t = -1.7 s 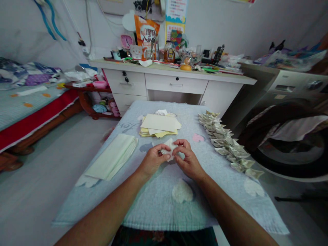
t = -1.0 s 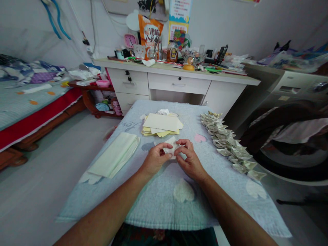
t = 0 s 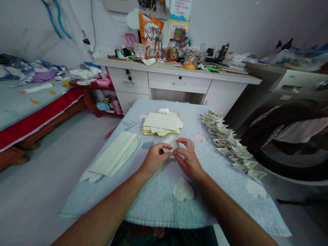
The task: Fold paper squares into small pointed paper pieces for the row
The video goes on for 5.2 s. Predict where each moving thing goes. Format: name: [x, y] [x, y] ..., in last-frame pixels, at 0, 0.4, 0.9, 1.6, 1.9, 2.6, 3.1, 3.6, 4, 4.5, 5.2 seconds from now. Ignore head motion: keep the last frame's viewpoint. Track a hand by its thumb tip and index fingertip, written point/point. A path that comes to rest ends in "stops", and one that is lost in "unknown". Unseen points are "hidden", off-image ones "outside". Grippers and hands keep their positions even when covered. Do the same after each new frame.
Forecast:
small folded paper square: [172, 146] [172, 146] [172, 146] [173, 145] [173, 144] [173, 146] [172, 154] [173, 156] [172, 158] [174, 157] [170, 158]
right hand: [178, 155]/[172, 155] [176, 155]/[169, 155] [177, 153]/[173, 146] [179, 149]/[180, 141] [180, 147]/[181, 142] [180, 148]/[180, 141] [177, 151]/[176, 143] [176, 151]/[176, 154] [176, 153]/[178, 158] [178, 148]/[180, 156] [174, 154]/[174, 153]

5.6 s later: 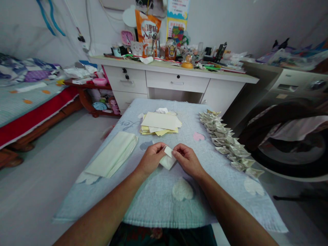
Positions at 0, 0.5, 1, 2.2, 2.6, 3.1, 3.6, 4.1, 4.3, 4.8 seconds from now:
small folded paper square: [168, 158] [167, 159] [167, 159] [169, 162] [170, 161] [172, 164] [173, 164] [172, 161] [172, 160] [171, 157]
left hand: [170, 150]/[169, 151] [170, 152]/[168, 153] [167, 146]/[168, 152] [170, 150]/[170, 157] [173, 154]/[170, 157] [175, 157]/[171, 159] [176, 160]/[172, 160] [174, 155]/[171, 155] [172, 151]/[170, 154] [173, 153]/[171, 150]

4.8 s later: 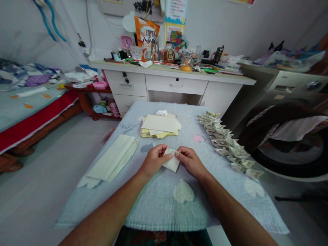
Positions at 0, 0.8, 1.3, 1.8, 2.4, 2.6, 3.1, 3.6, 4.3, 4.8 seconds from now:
small folded paper square: [172, 160] [169, 151] [169, 149] [170, 152] [172, 152] [172, 156] [173, 161] stops
left hand: [173, 156]/[171, 153] [170, 151]/[171, 149] [173, 155]/[172, 153] [172, 157]/[170, 157] [173, 156]/[168, 148] [172, 158]/[168, 146] [173, 167]/[174, 162] [174, 168]/[175, 169] [173, 170]/[174, 163] [173, 169]/[175, 164]
right hand: [175, 154]/[178, 159] [175, 152]/[177, 158] [174, 152]/[179, 158] [178, 150]/[181, 156] [176, 151]/[179, 156] [175, 155]/[177, 155] [176, 159]/[179, 153] [172, 152]/[180, 149] stops

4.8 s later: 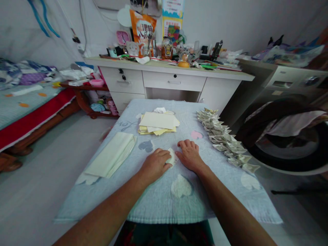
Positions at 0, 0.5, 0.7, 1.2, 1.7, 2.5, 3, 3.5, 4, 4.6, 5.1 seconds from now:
long pale green paper sheets: [111, 155] [111, 155] [111, 155] [111, 155] [111, 155] [111, 155] [111, 155] [111, 155] [111, 155] [111, 155] [116, 151]
left hand: [171, 165]/[173, 160] [170, 162]/[171, 158] [163, 154]/[166, 155] [162, 155]/[169, 151] [164, 156]/[171, 151] [165, 160]/[171, 150] [163, 158]/[171, 150] [161, 156]/[168, 146] [162, 156]/[172, 154] [140, 150]/[141, 137] [117, 158]/[112, 148]
right hand: [177, 152]/[178, 146] [170, 160]/[175, 148] [171, 160]/[175, 148] [172, 162]/[172, 160] [166, 164]/[171, 158] [170, 170]/[176, 149] [168, 167]/[175, 145] [168, 166]/[176, 145] [170, 163]/[177, 145] [176, 153]/[180, 144] [173, 159]/[172, 158]

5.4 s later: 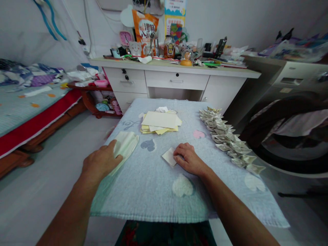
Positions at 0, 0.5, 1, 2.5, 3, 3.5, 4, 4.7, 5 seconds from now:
long pale green paper sheets: [119, 148] [110, 143] [101, 142] [103, 143] [111, 144] [121, 149] [120, 149] [115, 153] [115, 153]
left hand: [121, 155]/[115, 143] [106, 146]/[110, 141] [102, 141]/[103, 141] [99, 144]/[100, 144] [111, 149]/[108, 144] [121, 154]/[116, 146] [126, 155]/[117, 146] [170, 164]/[172, 159] [169, 162]/[169, 162]
right hand: [175, 157]/[174, 158] [177, 159]/[174, 158] [178, 160]/[174, 158] [179, 163]/[174, 158] [179, 163]/[174, 158] [179, 163]/[174, 158] [179, 165]/[174, 157] [176, 161]/[176, 160] [177, 164]/[175, 156]

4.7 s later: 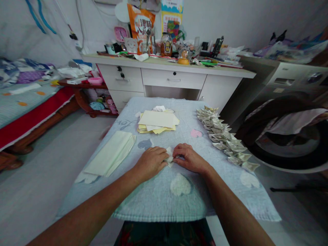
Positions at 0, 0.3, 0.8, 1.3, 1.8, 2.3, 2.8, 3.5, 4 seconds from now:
left hand: [168, 163]/[169, 159] [167, 162]/[166, 162] [163, 161]/[164, 163] [164, 159]/[165, 160] [164, 160]/[162, 161] [163, 158]/[162, 161] [162, 156]/[161, 159] stops
right hand: [174, 161]/[174, 160] [174, 164]/[172, 156] [176, 161]/[172, 161] [174, 161]/[171, 158] [171, 161]/[171, 160] [171, 157]/[173, 158] [173, 155]/[176, 158] stops

